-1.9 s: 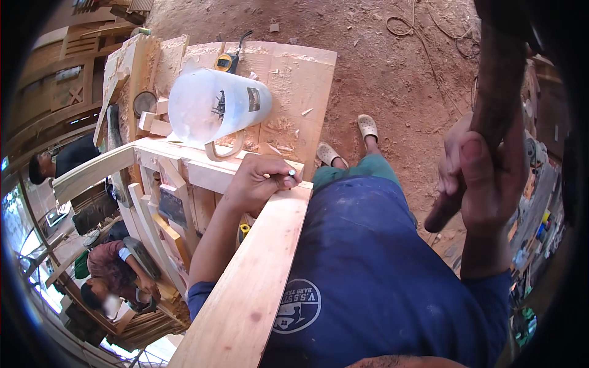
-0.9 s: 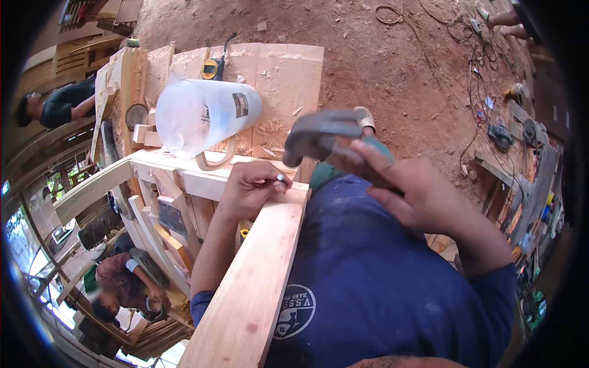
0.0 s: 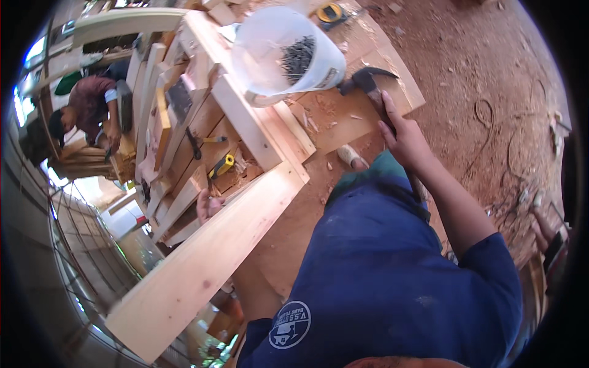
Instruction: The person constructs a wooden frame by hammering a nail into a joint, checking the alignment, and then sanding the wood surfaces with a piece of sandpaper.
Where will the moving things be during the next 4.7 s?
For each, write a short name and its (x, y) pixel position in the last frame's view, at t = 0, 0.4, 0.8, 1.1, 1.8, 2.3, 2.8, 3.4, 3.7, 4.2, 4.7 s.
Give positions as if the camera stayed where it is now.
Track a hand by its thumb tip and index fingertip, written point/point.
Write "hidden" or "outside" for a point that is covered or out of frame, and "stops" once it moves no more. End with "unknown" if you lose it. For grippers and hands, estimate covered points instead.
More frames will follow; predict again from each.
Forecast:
claw hammer with wooden handle: (387, 118) (391, 106) (395, 98) stops
flat square metal scraper: (179, 98) (179, 98) (179, 98) (179, 98) (177, 82) (346, 168) (307, 148) (315, 148) (348, 203) (326, 236) (274, 243)
left hand: (212, 205)/(200, 191) (232, 203)/(226, 196) (230, 208)/(232, 206) (248, 201)/(252, 201) (248, 200)/(248, 197) (237, 166)/(230, 163) (241, 166)/(229, 165) (237, 165)/(227, 162) (226, 172)/(223, 169) (337, 241)/(353, 232) (285, 247)/(293, 240)
right hand: (382, 125)/(385, 90) (385, 118)/(389, 87) (379, 171)/(380, 159) (296, 89)/(292, 69) (209, 63)/(199, 56) (367, 173)/(337, 164) (332, 147)/(300, 150) (339, 148)/(309, 143) (363, 199)/(346, 193) (332, 236)/(326, 223) (288, 256)/(288, 235)

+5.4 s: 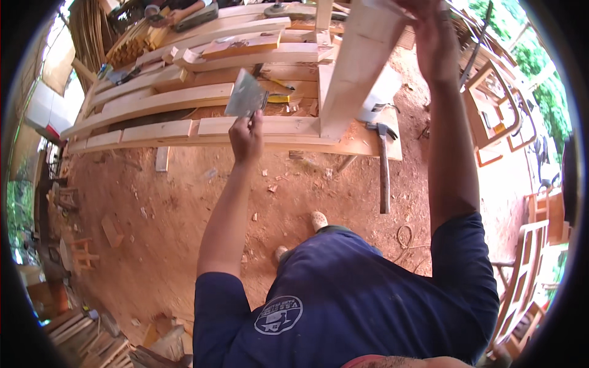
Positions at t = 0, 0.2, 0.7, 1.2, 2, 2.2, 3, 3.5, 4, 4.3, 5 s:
flat square metal scraper: (246, 96) (255, 86) (265, 92) (265, 97) (267, 97) (267, 95) (258, 89) (255, 87) (256, 90) stops
right hand: (448, 5)/outside outside (441, 13)/outside (438, 13)/(422, 2) (418, 9)/(401, 3) (414, 6)/(395, 0) outside outside outside/(371, 18) outside/(357, 8) outside

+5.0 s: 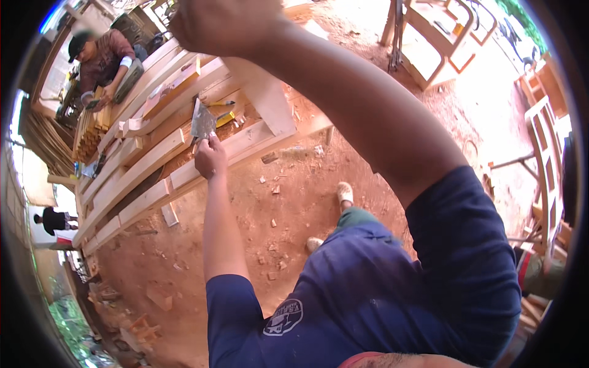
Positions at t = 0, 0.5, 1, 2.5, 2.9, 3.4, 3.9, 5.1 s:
flat square metal scraper: (202, 121) (37, 151) (77, 5) outside (79, 11) (25, 131) (278, 276) (264, 226)
left hand: (208, 138)/(207, 149) (74, 129)/(81, 127) outside/(109, 8) outside/(116, 5) outside/(110, 14) (60, 113)/(75, 110) (287, 273)/(292, 273) (276, 235)/(284, 238)
right hand: (174, 19)/(188, 5) (350, 56)/(352, 48) (350, 107)/(348, 92) (348, 108)/(347, 95) (347, 108)/(347, 96) (381, 114)/(382, 99) (255, 12)/outside (322, 181)/(319, 176)

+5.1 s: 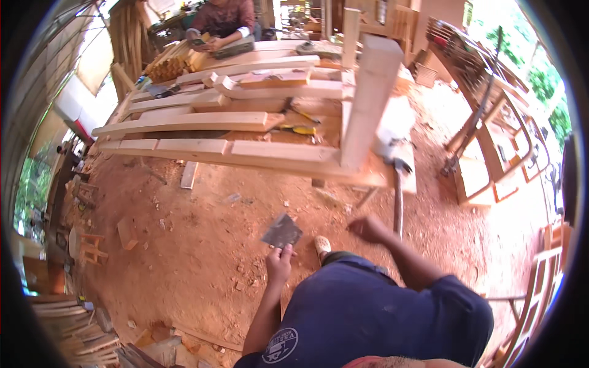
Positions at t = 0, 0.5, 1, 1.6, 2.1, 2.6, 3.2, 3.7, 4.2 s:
flat square metal scraper: (282, 232) (301, 157) (302, 109) (262, 122) (273, 92) (317, 91) (317, 91) (303, 78) (303, 78)
left hand: (288, 245)/(292, 251) (305, 175)/(312, 179) (227, 143)/(230, 147) (233, 124)/(235, 125) (213, 131)/(217, 127) (213, 137)/(216, 133) (216, 136)/(219, 132) (225, 132)/(227, 129) (226, 132)/(228, 128)
right hand: (352, 224)/(351, 219) (305, 156)/(307, 153) (306, 109)/(313, 106) (265, 118)/(268, 110) (280, 87)/(283, 84) (323, 89)/(327, 88) (328, 83)/(338, 81) (297, 134)/(301, 130) (404, 161)/(406, 159)

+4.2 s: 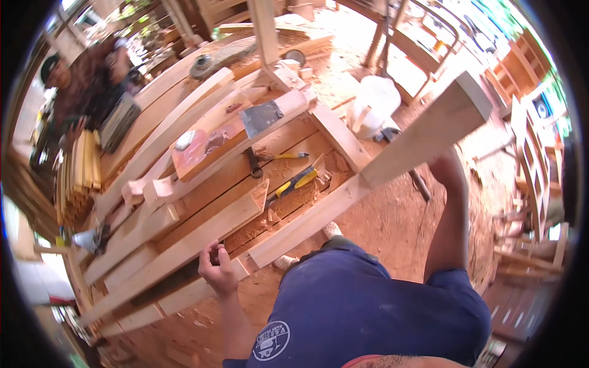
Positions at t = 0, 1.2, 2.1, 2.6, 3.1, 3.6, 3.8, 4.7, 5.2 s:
claw hammer with wooden handle: (414, 177) (414, 177) (414, 177) (414, 177) (414, 177) (414, 177) (403, 161) (352, 259) (204, 302)
small bunch of nails: hidden hidden hidden (361, 261) (316, 316) (345, 291) (358, 279) (287, 340) (240, 354)
left hand: (220, 249)/(217, 242) (217, 244)/(210, 241) (216, 241)/(212, 240) (364, 287)/(357, 278) (320, 317)/(318, 309) (352, 289)/(349, 284) (369, 280)/(356, 275) (295, 338)/(286, 332) (237, 353)/(233, 349)
right hand: (425, 150)/(424, 146) (369, 105)/(368, 102) (436, 87)/(432, 86) (366, 257)/(365, 255) (324, 314)/(321, 311) (395, 221)/(390, 212) (412, 169)/(415, 153) (354, 265)/(357, 257) (203, 310)/(200, 302)

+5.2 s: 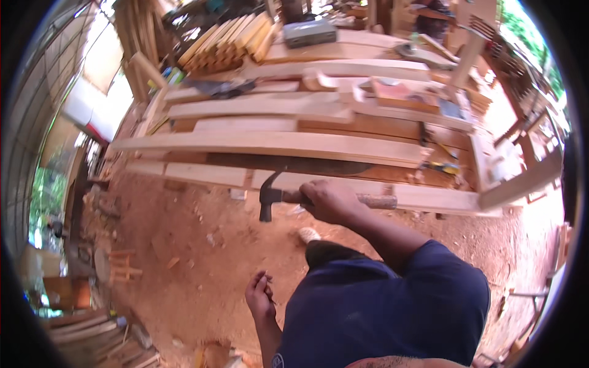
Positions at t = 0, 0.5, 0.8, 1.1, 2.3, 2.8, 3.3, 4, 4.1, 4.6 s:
claw hammer with wooden handle: (318, 198) (268, 174) (269, 178) (262, 177) (262, 177) (262, 177) (262, 177) hidden hidden hidden
small bunch of nails: (264, 281) (217, 229) (193, 203) (172, 181) (182, 198) (179, 189) (173, 194) (130, 229) (129, 224) (121, 182)
short tapered wooden leg: (247, 125) (247, 125) (247, 125) (247, 125) (209, 126) (196, 88) (123, 91) (87, 144) (90, 142) (100, 128)
left hand: (264, 277)/(263, 271) (216, 226)/(218, 222) (192, 201)/(196, 198) (174, 179)/(177, 176) (183, 195)/(186, 193) (178, 188)/(181, 186) (173, 193)/(176, 190) (131, 224)/(133, 223) (129, 220)/(132, 219) (119, 185)/(125, 180)
right hand: (305, 205)/(310, 196) (257, 178)/(259, 175) (254, 185)/(256, 172) (253, 158)/(261, 146) (194, 145)/(202, 132) (183, 94)/(186, 83) (111, 60)/(116, 48) (65, 115)/(69, 104) (71, 113)/(75, 103) (78, 100)/(84, 88)

